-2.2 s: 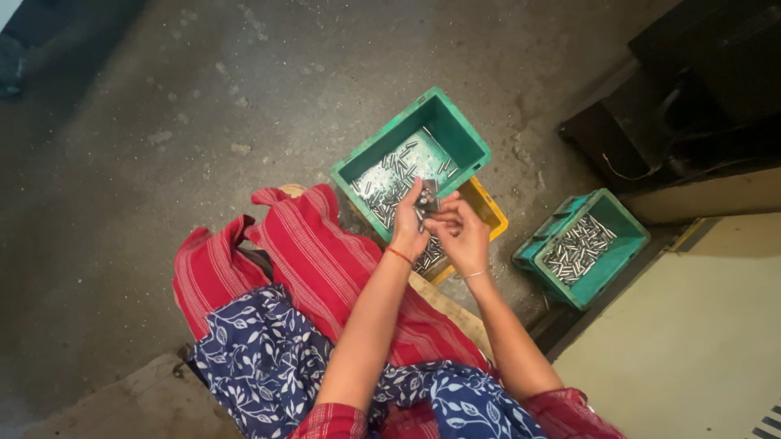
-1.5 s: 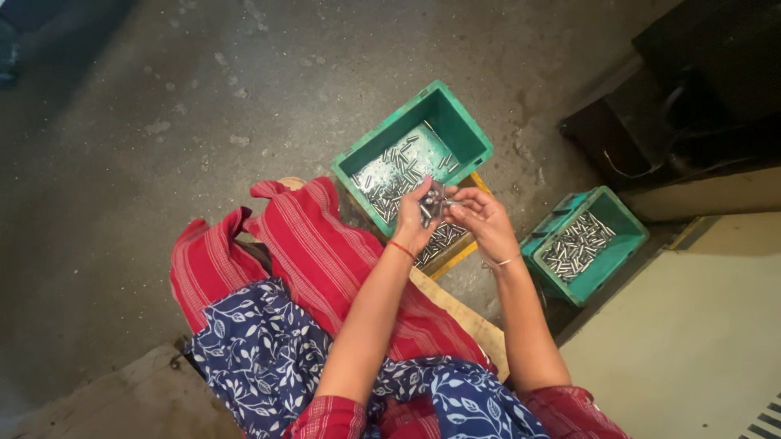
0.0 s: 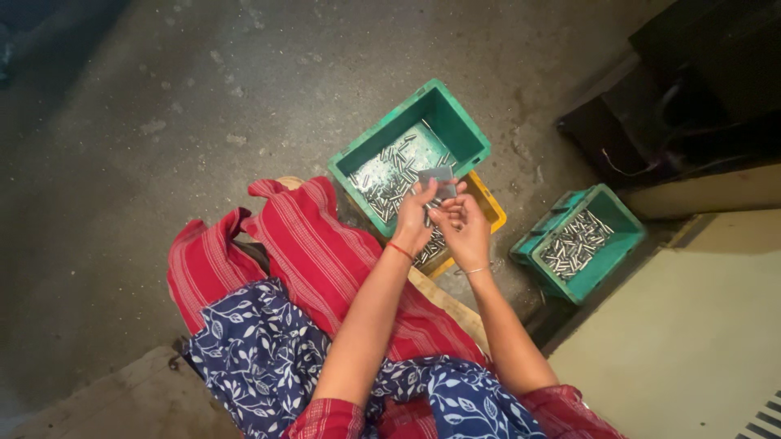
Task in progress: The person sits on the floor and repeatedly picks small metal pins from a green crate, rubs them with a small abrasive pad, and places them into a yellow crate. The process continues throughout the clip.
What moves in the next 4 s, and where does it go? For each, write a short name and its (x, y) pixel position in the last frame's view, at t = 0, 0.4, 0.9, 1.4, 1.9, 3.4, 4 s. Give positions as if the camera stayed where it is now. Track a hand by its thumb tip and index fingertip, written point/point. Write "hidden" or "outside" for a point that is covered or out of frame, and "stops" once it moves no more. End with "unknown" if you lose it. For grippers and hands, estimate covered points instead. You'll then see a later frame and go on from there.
metal pin: hidden (467, 204) (448, 200) hidden hidden hidden hidden
metal pin: hidden hidden hidden hidden hidden (429, 213) (453, 206)
left hand: (427, 177)/(441, 177) (410, 176)/(425, 187) (429, 177)/(440, 192) (416, 170)/(435, 177) (416, 172)/(428, 190) (418, 174)/(439, 184) (425, 174)/(440, 182)
right hand: (433, 211)/(445, 204) (477, 204)/(461, 188) (453, 203)/(450, 195) (446, 225)/(454, 209) (429, 221)/(434, 204) (431, 220)/(435, 208) (459, 208)/(454, 201)

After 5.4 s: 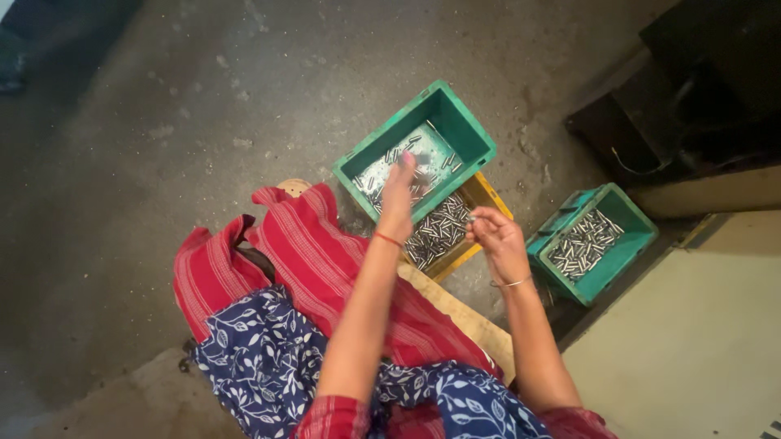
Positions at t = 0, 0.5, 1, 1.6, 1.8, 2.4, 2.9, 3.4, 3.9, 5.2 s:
grey slotted metal gauge plate: (416, 178) (412, 135) (419, 134) (413, 133) (418, 134) (410, 147) (432, 162) (411, 139) (404, 146) (434, 182)
handful of metal pins: hidden hidden hidden hidden hidden hidden hidden hidden (435, 143) (420, 203)
left hand: (409, 155)/(424, 161) (400, 124)/(412, 133) (406, 121)/(417, 129) (399, 121)/(413, 127) (402, 119)/(416, 125) (397, 133)/(408, 148) (418, 146)/(430, 153) (379, 130)/(407, 143) (387, 134)/(409, 134) (422, 163)/(428, 184)
right hand: (474, 222)/(471, 213) (417, 181)/(428, 153) (397, 223)/(394, 202) (389, 233)/(386, 218) (390, 225)/(389, 211) (391, 219)/(393, 209) (384, 228)/(388, 222) (388, 203)/(397, 202) (460, 112)/(442, 120) (451, 180)/(445, 177)

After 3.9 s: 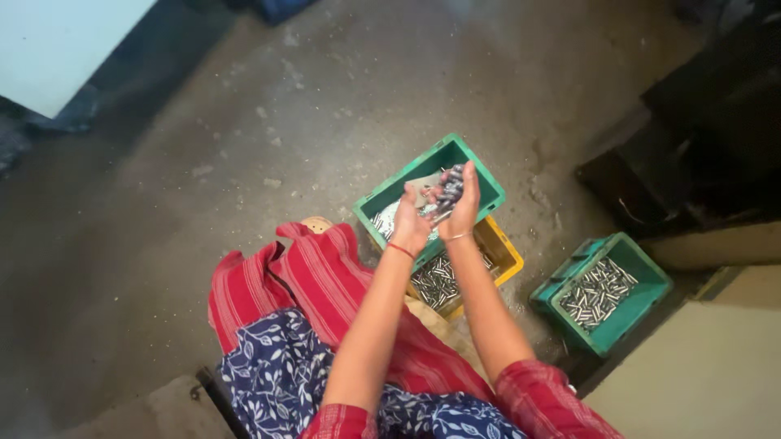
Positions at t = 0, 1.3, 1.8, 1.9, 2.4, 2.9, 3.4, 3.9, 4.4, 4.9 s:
grey slotted metal gauge plate: (422, 191) (449, 225) (438, 222) (440, 223) (444, 224) (465, 238) (446, 229) (442, 228) (462, 239) (460, 233)
handful of metal pins: (450, 189) (435, 245) (433, 245) (436, 246) (438, 248) (450, 259) (440, 251) (438, 251) (447, 257) (448, 254)
left hand: (407, 180)/(427, 181) (438, 207)/(443, 227) (424, 208)/(432, 225) (426, 210)/(434, 223) (431, 209)/(440, 225) (454, 220)/(457, 239) (433, 213)/(441, 230) (428, 215)/(439, 230) (451, 221)/(454, 241) (448, 219)/(456, 236)
right hand: (474, 162)/(457, 169) (466, 224)/(460, 221) (481, 259)/(474, 252) (452, 261)/(456, 252) (454, 249)/(455, 239) (479, 246)/(478, 237) (472, 266)/(479, 253) (466, 245)/(467, 239) (472, 241)/(466, 234) (465, 264)/(464, 258)

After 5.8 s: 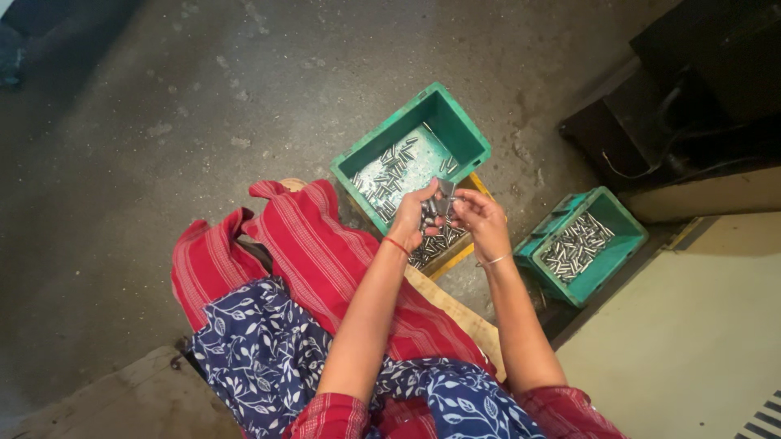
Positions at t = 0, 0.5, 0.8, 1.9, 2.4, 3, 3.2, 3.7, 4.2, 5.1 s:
grey slotted metal gauge plate: (444, 196) (431, 187) (438, 192) (439, 187) (439, 192) (436, 182) (444, 186) (450, 198) (439, 183) (448, 195)
handful of metal pins: (431, 216) (422, 209) (428, 223) (429, 212) (428, 206) (427, 198) (431, 203) stops
metal pin: (453, 199) (467, 222) hidden hidden hidden hidden hidden hidden hidden hidden
right hand: (456, 204)/(452, 193) (463, 229)/(472, 206) (431, 210)/(436, 198) (438, 226)/(439, 207) (456, 205)/(456, 192) (452, 223)/(456, 207) (443, 214)/(446, 210) (457, 204)/(452, 193) (441, 226)/(446, 206) (466, 207)/(463, 196)

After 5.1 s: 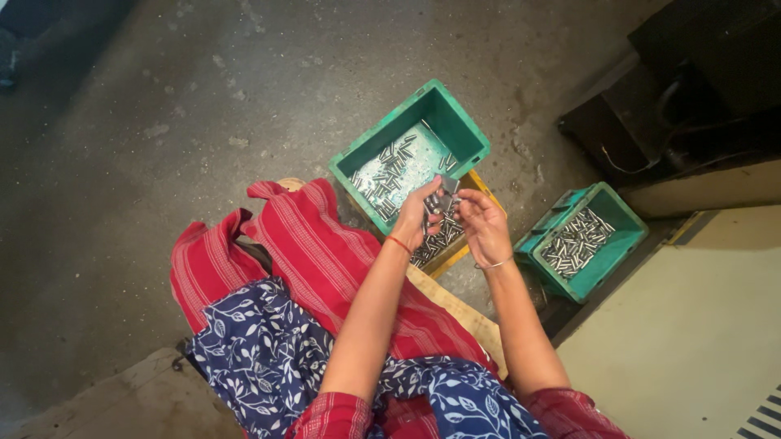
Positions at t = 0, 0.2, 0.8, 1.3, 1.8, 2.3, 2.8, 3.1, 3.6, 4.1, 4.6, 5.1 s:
grey slotted metal gauge plate: (448, 193) (451, 197) (417, 176) (429, 183) (436, 187) (418, 179) (436, 194) (443, 200) (419, 187) (424, 196) (432, 202) (421, 189)
handful of metal pins: (432, 207) (434, 210) (413, 199) (423, 198) (427, 204) (418, 196) (427, 207) (432, 211) (417, 205) (419, 211) (424, 212) (416, 205)
left hand: (437, 177)/(438, 195) (443, 181)/(440, 199) (402, 170)/(413, 183) (421, 170)/(427, 184) (424, 171)/(430, 188) (406, 168)/(418, 182) (425, 179)/(429, 193) (432, 180)/(439, 192) (404, 178)/(415, 189) (412, 183)/(418, 194) (421, 184)/(428, 198) (405, 177)/(418, 195)
right hand: (465, 204)/(463, 193) (458, 203)/(457, 195) (423, 221)/(427, 212) (453, 193)/(450, 186) (461, 198)/(455, 192) (430, 213)/(440, 200) (455, 199)/(446, 192) (452, 208)/(451, 198) (458, 220)/(461, 208) (462, 207)/(449, 194) (448, 207)/(441, 200) (433, 224)/(442, 215)

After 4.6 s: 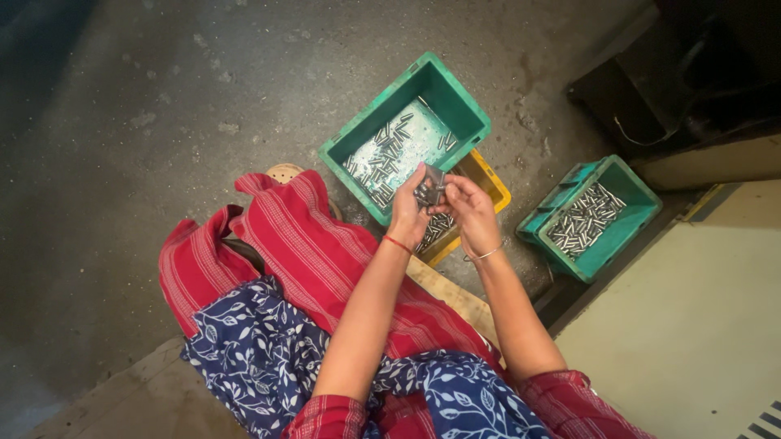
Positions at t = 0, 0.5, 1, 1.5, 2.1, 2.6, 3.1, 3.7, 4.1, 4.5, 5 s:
grey slotted metal gauge plate: (432, 183) (419, 170) (428, 180) (415, 171) (434, 186) (435, 186) (420, 164) (423, 177) (431, 183) (414, 173) (418, 167)
left hand: (419, 165)/(427, 179) (402, 159)/(417, 176) (419, 160)/(451, 173) (403, 156)/(420, 170) (420, 163)/(423, 180) (425, 167)/(428, 181) (407, 160)/(422, 171) (414, 160)/(439, 172) (421, 162)/(442, 172) (401, 156)/(420, 168) (402, 151)/(420, 168)
right hand: (448, 188)/(441, 181) (433, 207)/(442, 197) (447, 194)/(442, 186) (452, 208)/(452, 189) (462, 188)/(454, 182) (446, 194)/(445, 184) (434, 203)/(442, 188) (447, 191)/(439, 184) (441, 192)/(442, 180) (459, 191)/(456, 184) (475, 206)/(467, 200)

